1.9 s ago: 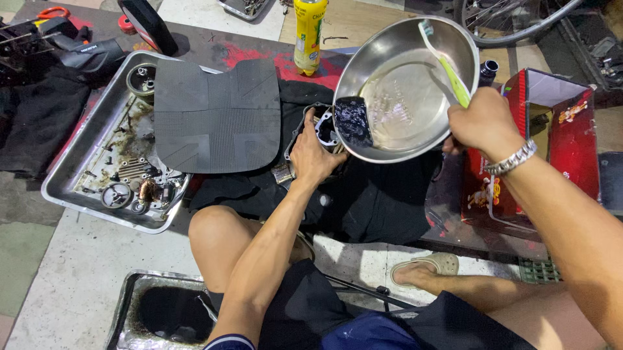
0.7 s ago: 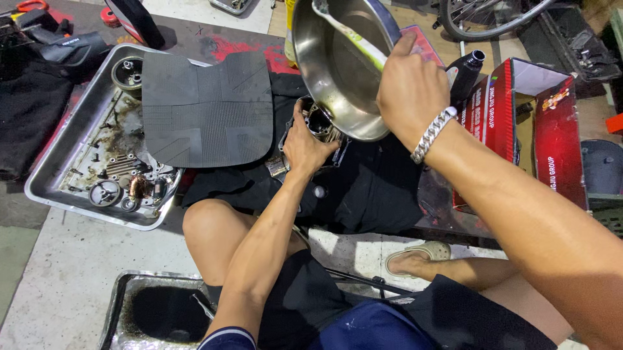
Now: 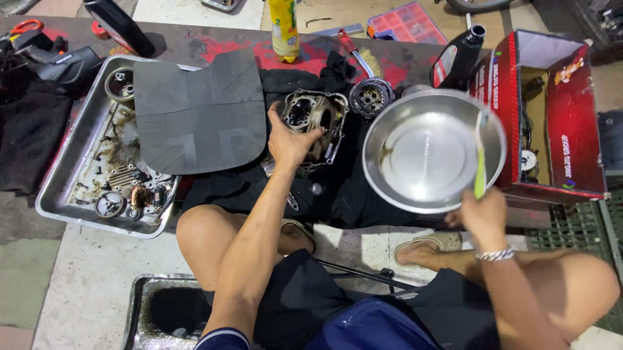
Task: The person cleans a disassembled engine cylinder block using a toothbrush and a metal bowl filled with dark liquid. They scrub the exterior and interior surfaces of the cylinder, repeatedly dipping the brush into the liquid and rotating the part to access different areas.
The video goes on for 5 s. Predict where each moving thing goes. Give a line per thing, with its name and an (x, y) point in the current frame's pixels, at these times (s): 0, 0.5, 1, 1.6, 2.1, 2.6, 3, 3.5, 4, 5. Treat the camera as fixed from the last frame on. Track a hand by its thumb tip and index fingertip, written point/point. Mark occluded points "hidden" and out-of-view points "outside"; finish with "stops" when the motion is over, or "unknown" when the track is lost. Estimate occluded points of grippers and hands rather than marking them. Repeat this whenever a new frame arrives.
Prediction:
round steel bowl: (433, 151) (403, 183) (396, 178) (406, 173) stops
green and white toothbrush: (481, 156) (440, 192) (430, 192) (450, 185) (442, 171) (429, 168) (447, 152) (474, 110) (496, 109) (504, 127)
finned engine cylinder block: (307, 116) (334, 115) (328, 108) (392, 114) (424, 160) (418, 167) stops
oily aluminium crankcase cover: (319, 144) (319, 144) (319, 144) (319, 144) (319, 144) (306, 134) (322, 131) (399, 121) (420, 124) (425, 135)
left hand: (320, 131)/(276, 103) (314, 115)/(281, 111) (297, 107)/(303, 119) (369, 154)/(338, 106) (401, 193)/(388, 151) (295, 168)/(297, 170) (306, 171)/(302, 162) (356, 161)/(353, 143) (363, 146)/(364, 126) (365, 157)/(362, 139)
right hand: (466, 190)/(460, 196) (426, 221)/(423, 219) (419, 209)/(424, 221) (446, 200)/(443, 211) (442, 187)/(439, 193) (431, 187)/(430, 194) (438, 177)/(435, 177) (446, 141)/(447, 130) (457, 146)/(463, 128) (453, 171)/(463, 150)

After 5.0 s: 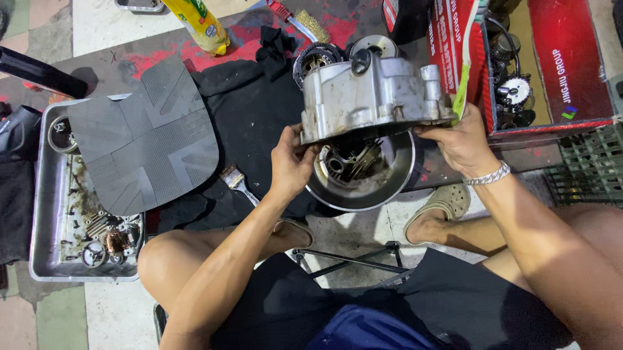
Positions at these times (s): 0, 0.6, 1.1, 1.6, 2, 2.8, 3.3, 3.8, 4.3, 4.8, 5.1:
green and white toothbrush: (465, 63) (449, 92) (445, 70) (371, 40) (383, 105) (385, 169) (391, 177) (373, 172) (379, 175) (375, 160) (372, 164)
finned engine cylinder block: (353, 158) (353, 158) (353, 158) (353, 158) (353, 158) (348, 144) (347, 138) (345, 127) stops
oily aluminium crankcase cover: (375, 100) (371, 122) (365, 107) (285, 95) (251, 105) stops
left hand: (315, 145)/(307, 126) (313, 151)/(302, 139) (306, 150)/(298, 137) (259, 136)/(263, 141) (238, 140)/(245, 146) (361, 169)/(328, 134) (356, 174)/(331, 131) (355, 172)/(331, 131) stops
right hand: (418, 133)/(422, 106) (417, 143)/(424, 130) (412, 140)/(422, 117) (365, 70)/(366, 77) (394, 123)/(396, 124) (391, 181)/(387, 164) (388, 188)/(386, 172) (385, 191)/(383, 173) (392, 193)/(386, 177) (389, 184)/(383, 166) (377, 179)/(375, 159)

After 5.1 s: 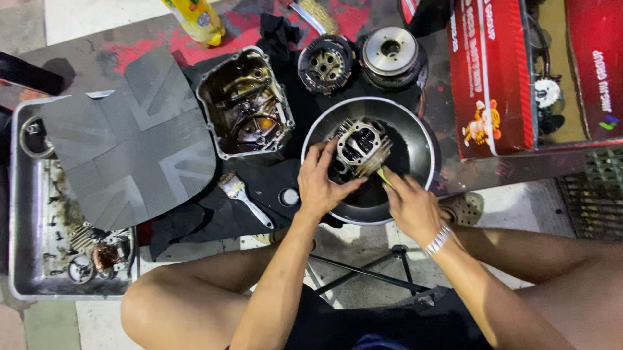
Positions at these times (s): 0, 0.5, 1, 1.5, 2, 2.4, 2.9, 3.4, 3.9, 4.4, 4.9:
green and white toothbrush: (381, 173) (379, 171) (408, 186) (395, 177) (411, 174) (405, 180) (387, 162) (389, 168) (389, 170) (413, 183) (395, 149)
finned engine cylinder block: (359, 148) (357, 148) (355, 145) (357, 143) (358, 143) (356, 145) (354, 145) (353, 146) (359, 147) (345, 154) (354, 150)
left hand: (362, 180)/(336, 137) (364, 177)/(336, 138) (366, 176)/(335, 139) (366, 175)/(335, 141) (366, 177)/(337, 139) (366, 177)/(337, 140) (365, 174)/(334, 141) (373, 171)/(335, 154) (377, 176)/(341, 153) (345, 184)/(321, 136) (368, 183)/(335, 144)
right hand: (385, 189)/(384, 168) (393, 197)/(388, 175) (403, 196)/(398, 180) (398, 189)/(394, 175) (411, 187)/(407, 172) (409, 191)/(402, 173) (406, 185)/(395, 166) (402, 189)/(394, 170) (396, 190)/(394, 171) (432, 206)/(432, 188) (425, 168)/(409, 143)

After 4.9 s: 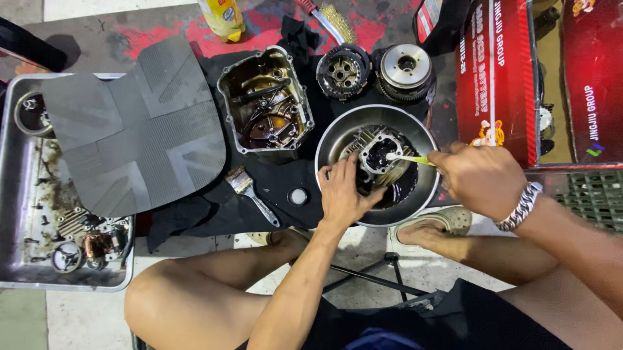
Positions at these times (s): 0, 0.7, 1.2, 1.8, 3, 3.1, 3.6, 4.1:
green and white toothbrush: (417, 159) (416, 216) (405, 215) (418, 213) (420, 210) (421, 213) (413, 229) (403, 207)
finned engine cylinder block: (378, 157) (380, 180) (386, 177) (381, 168) (387, 169) stops
left hand: (384, 191)/(355, 151) (355, 216)/(376, 175) (352, 208)/(385, 172) (364, 211)/(381, 165) (370, 210)/(388, 168) (367, 210)/(381, 165) (362, 209)/(378, 167) (362, 208)/(374, 164)
right hand: (445, 180)/(430, 155) (429, 239)/(426, 218) (417, 244)/(418, 226) (422, 236)/(428, 224) (426, 237)/(430, 223) (428, 244)/(432, 228) (415, 245)/(416, 234) (410, 222)/(408, 211)

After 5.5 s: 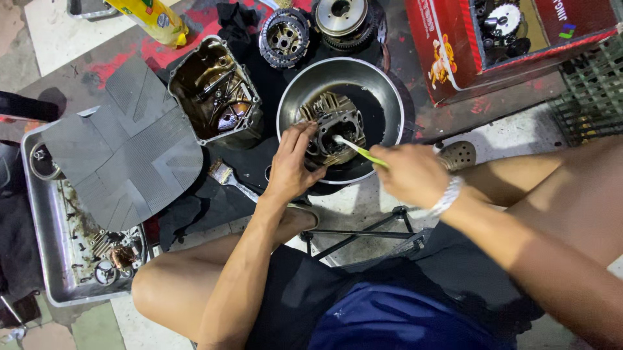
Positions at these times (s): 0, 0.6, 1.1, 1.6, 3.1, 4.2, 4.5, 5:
green and white toothbrush: (362, 152) (343, 135) (360, 150) (379, 144) (369, 126) (379, 116) (370, 109) (367, 108)
finned engine cylinder block: (332, 128) (328, 131) (335, 132) (339, 131) (340, 129) stops
left hand: (323, 171)/(316, 125) (320, 161)/(302, 124) (306, 143)/(286, 96) (340, 150)/(308, 114) (353, 158)/(317, 116) stops
right hand: (375, 165)/(371, 154) (354, 155)/(354, 145) (374, 168)/(373, 157) (391, 161)/(393, 148) (384, 196)/(391, 133) (412, 133)/(391, 115) (400, 121)/(381, 100) (390, 116)/(378, 105)

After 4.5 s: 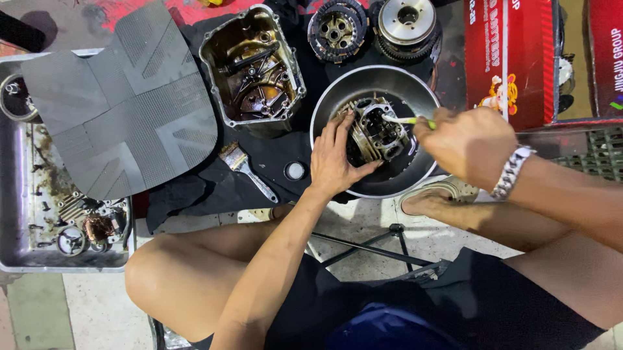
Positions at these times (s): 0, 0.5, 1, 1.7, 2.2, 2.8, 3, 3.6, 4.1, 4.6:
green and white toothbrush: (411, 121) (410, 119) (435, 139) (415, 158) (416, 160) (418, 161) (412, 156) (416, 164) (424, 174) (428, 142)
finned engine cylinder block: (376, 130) (375, 131) (370, 138) (369, 142) (376, 138) (376, 135) (374, 134) (375, 131) stops
left hand: (377, 166)/(351, 112) (378, 166)/(351, 111) (370, 170)/(346, 114) (367, 172)/(356, 109) (381, 167)/(375, 97) (380, 167)/(379, 94) stops
right hand: (443, 141)/(424, 114) (435, 134)/(421, 118) (438, 151)/(448, 143) (424, 180)/(428, 166) (423, 183)/(424, 164) (431, 187)/(428, 167) (428, 186)/(428, 167) (426, 190)/(428, 177) (429, 192)/(429, 171) (431, 164)/(437, 152)

